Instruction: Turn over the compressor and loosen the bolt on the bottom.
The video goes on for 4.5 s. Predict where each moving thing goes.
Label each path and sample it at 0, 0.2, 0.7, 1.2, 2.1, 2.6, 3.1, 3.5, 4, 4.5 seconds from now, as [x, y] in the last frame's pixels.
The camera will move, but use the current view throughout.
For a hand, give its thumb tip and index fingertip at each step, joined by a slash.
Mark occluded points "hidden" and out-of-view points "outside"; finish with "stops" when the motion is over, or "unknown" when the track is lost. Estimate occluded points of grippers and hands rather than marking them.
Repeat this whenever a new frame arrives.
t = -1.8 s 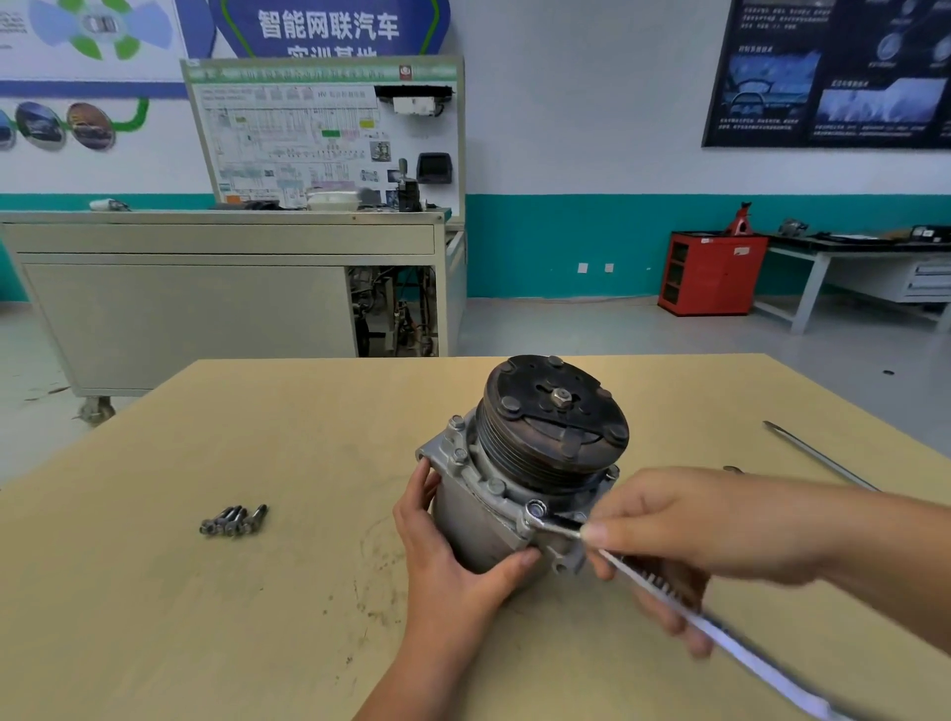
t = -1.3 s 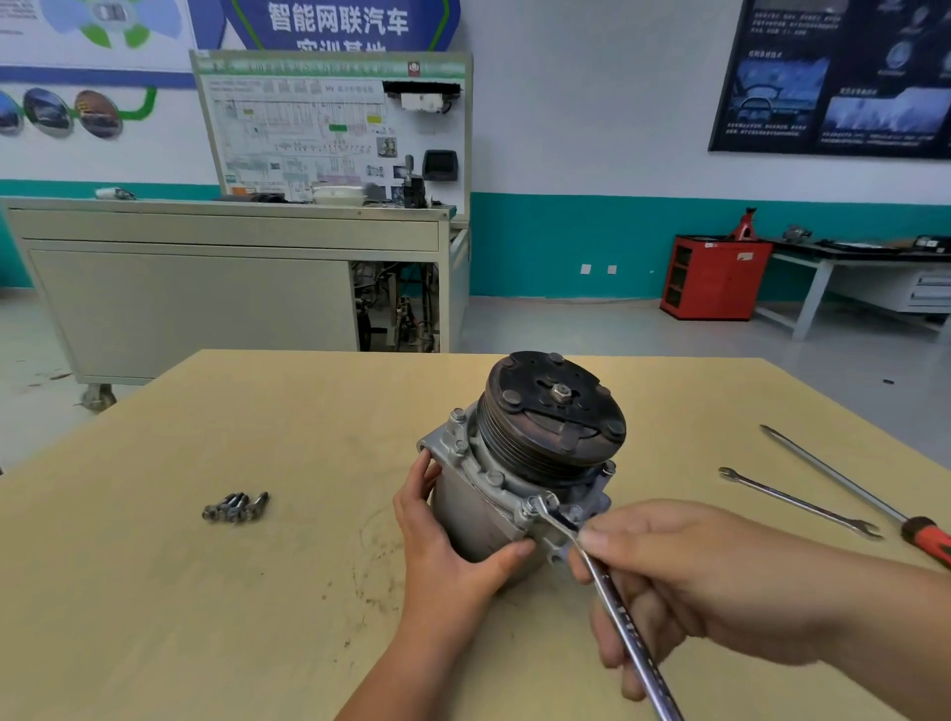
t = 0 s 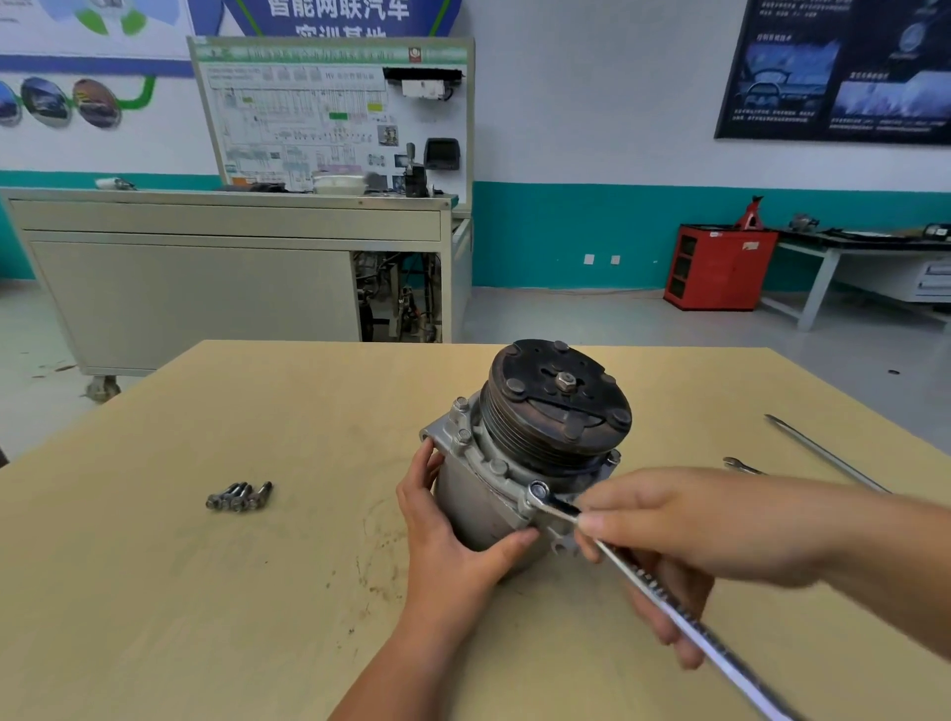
long offset ring wrench: [672, 612] [670, 473] [601, 607] [663, 470] [684, 496] [607, 609] [692, 591] [616, 604] [663, 606] [662, 601]
right hand: [564, 508]/[591, 552] [594, 481]/[616, 502] [559, 524]/[557, 564] [593, 483]/[617, 506] [591, 482]/[619, 515] [564, 516]/[564, 569] [596, 530]/[621, 553] [569, 513]/[563, 558] [599, 504]/[619, 555] [562, 502]/[585, 550]

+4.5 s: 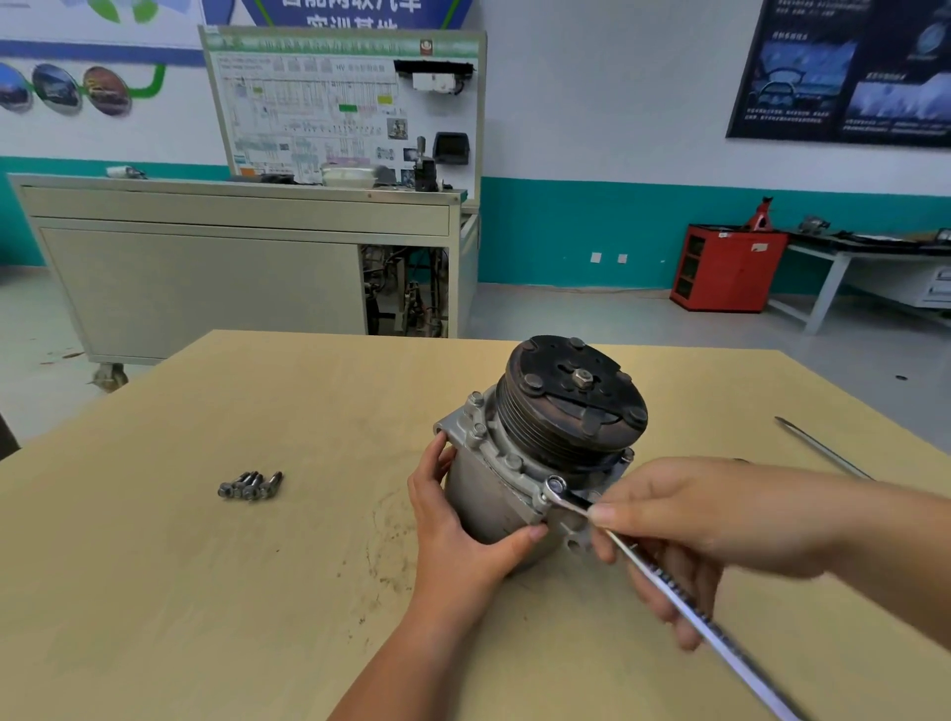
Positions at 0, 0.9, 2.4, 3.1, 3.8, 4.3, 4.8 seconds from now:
long offset ring wrench: [678, 599] [715, 523] [624, 587] [640, 593] [656, 592] [721, 534] [634, 600]
right hand: [578, 499]/[600, 546] [593, 493]/[624, 526] [562, 499]/[581, 555] [596, 507]/[590, 548] [601, 512]/[625, 562] [592, 484]/[636, 520] [575, 498]/[584, 551]

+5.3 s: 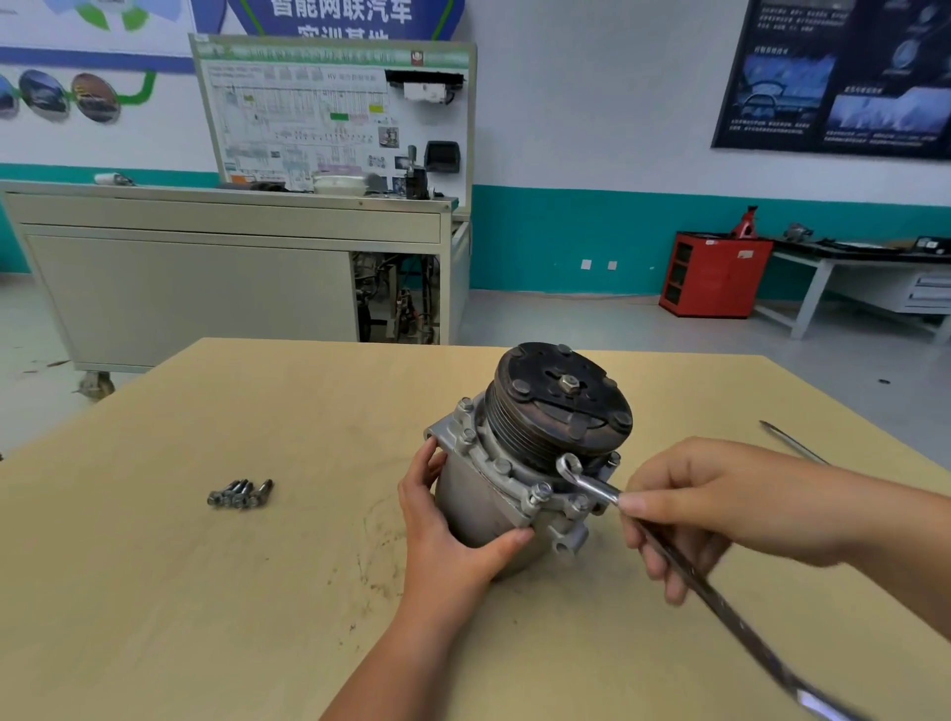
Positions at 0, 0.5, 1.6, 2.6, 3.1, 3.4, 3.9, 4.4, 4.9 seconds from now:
long offset ring wrench: [710, 598] [633, 600] [645, 599] [594, 593] [679, 484] [626, 591] [709, 529] [752, 544] [750, 528]
left hand: [536, 536]/[446, 435] [536, 536]/[446, 435] [536, 537]/[448, 437] [538, 538]/[446, 435] [536, 539]/[446, 437] [534, 540]/[446, 435] [535, 542]/[447, 436] [516, 525]/[471, 454] [545, 502]/[544, 489]
right hand: [601, 499]/[625, 542] [565, 497]/[575, 546] [593, 518]/[601, 558] [570, 527]/[564, 568] [593, 484]/[624, 511] [586, 536]/[606, 572] [586, 493]/[620, 524] [698, 493]/[694, 523] [675, 451]/[665, 436]

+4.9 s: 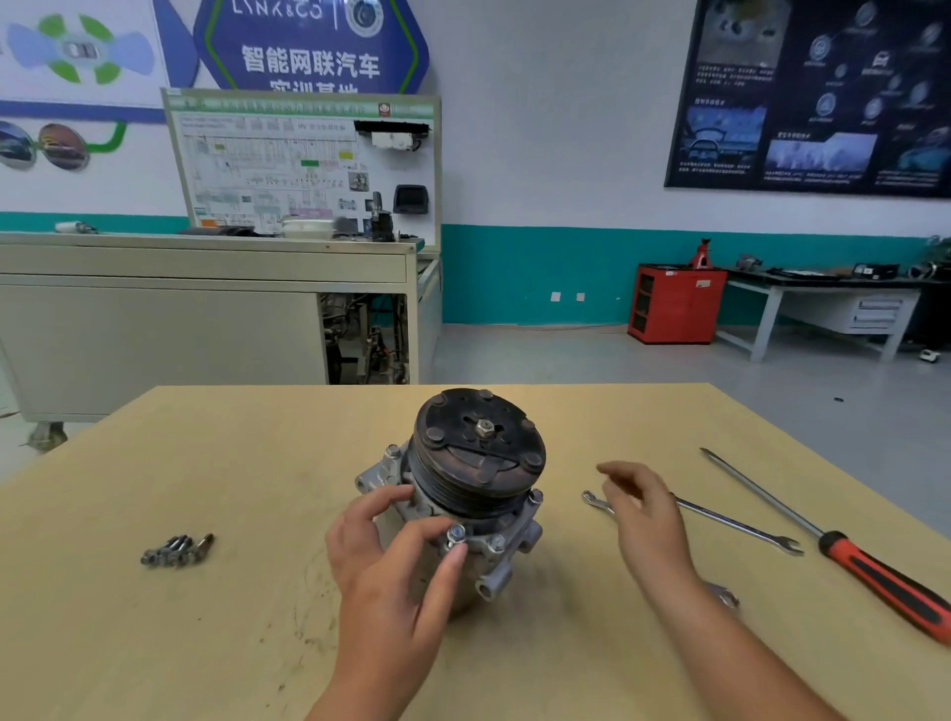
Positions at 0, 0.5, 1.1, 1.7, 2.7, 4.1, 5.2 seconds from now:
metal compressor with black pulley: [456, 498] [453, 494] [466, 487] [480, 478] [490, 498] [492, 474] [491, 481]
long offset ring wrench: [660, 550] [660, 550] [660, 550] [660, 550] [660, 550] [660, 550] [602, 601]
long steel bolt: [456, 535] [456, 531] [454, 535] [464, 515] hidden [89, 613] [89, 613]
left hand: [461, 545]/[463, 531] [467, 539]/[452, 537] [467, 537]/[461, 533] [474, 507]/[455, 517] [86, 641]/[106, 604] [433, 468]/[448, 458] [507, 587]/[512, 538]
right hand: [605, 485]/[594, 470] [432, 524]/[452, 522] [463, 541]/[466, 532] [451, 533]/[458, 533] [103, 608]/[115, 597] [540, 463]/[528, 447] [578, 549]/[567, 582]

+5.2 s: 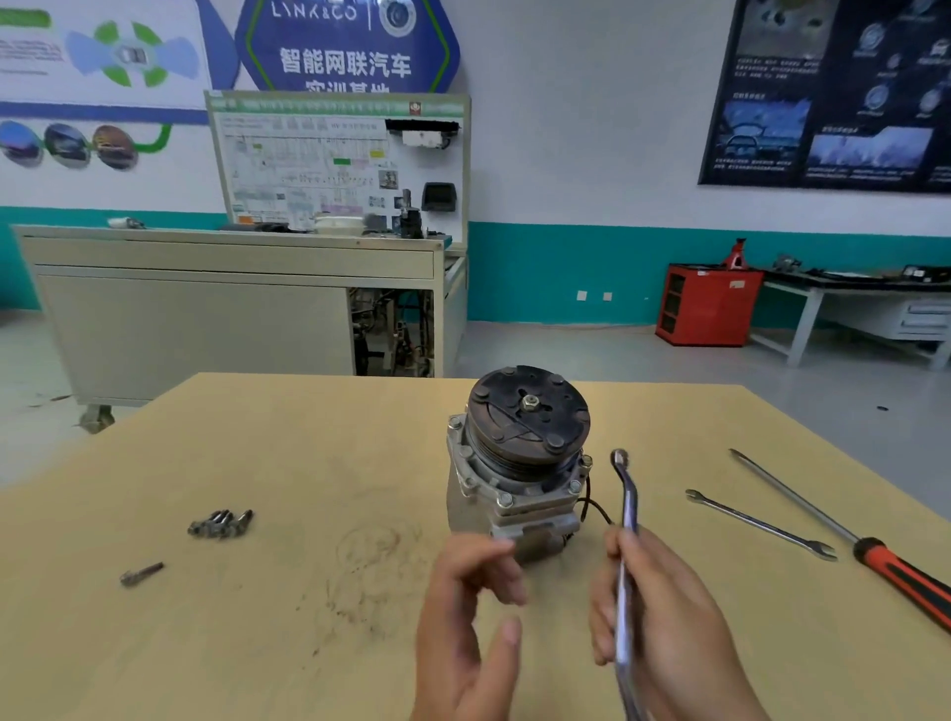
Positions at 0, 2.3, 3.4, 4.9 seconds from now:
long offset ring wrench: [626, 587] [595, 608] [668, 596] [617, 589]
left hand: [534, 565]/[539, 518] [514, 521]/[503, 488] [499, 524]/[454, 445] [516, 520]/[467, 440]
right hand: [603, 536]/[591, 567] [535, 557]/[549, 602] [610, 560]/[620, 580] [567, 533]/[579, 555]

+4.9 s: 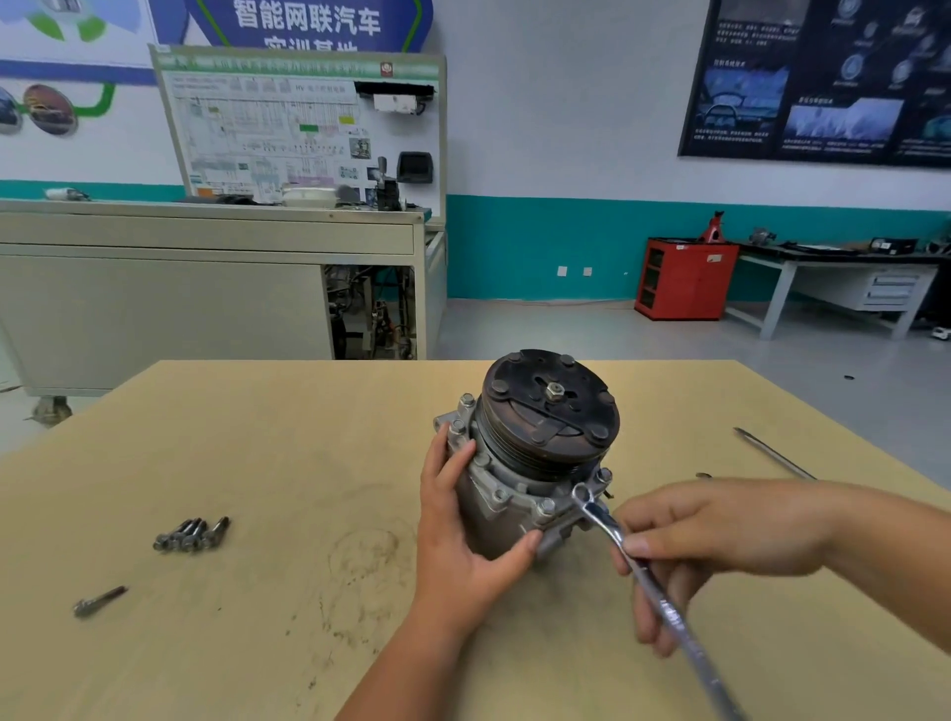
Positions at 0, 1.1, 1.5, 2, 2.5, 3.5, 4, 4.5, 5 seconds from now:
long offset ring wrench: [661, 602] [622, 622] [717, 549] [598, 623] [668, 467] [677, 621] [642, 620] [599, 635] [702, 533]
left hand: [537, 524]/[477, 436] [570, 549]/[487, 439] [563, 555]/[489, 444] [567, 543]/[483, 439] [563, 557]/[491, 444] [562, 554]/[489, 444] [564, 555]/[491, 446] [563, 544]/[487, 441] [561, 554]/[490, 446]
right hand: [603, 542]/[619, 567] [556, 524]/[565, 568] [630, 516]/[643, 543] [554, 523]/[551, 562] [593, 473]/[615, 498] [565, 516]/[598, 568] [596, 549]/[614, 581] [551, 528]/[559, 578] [623, 522]/[638, 543]

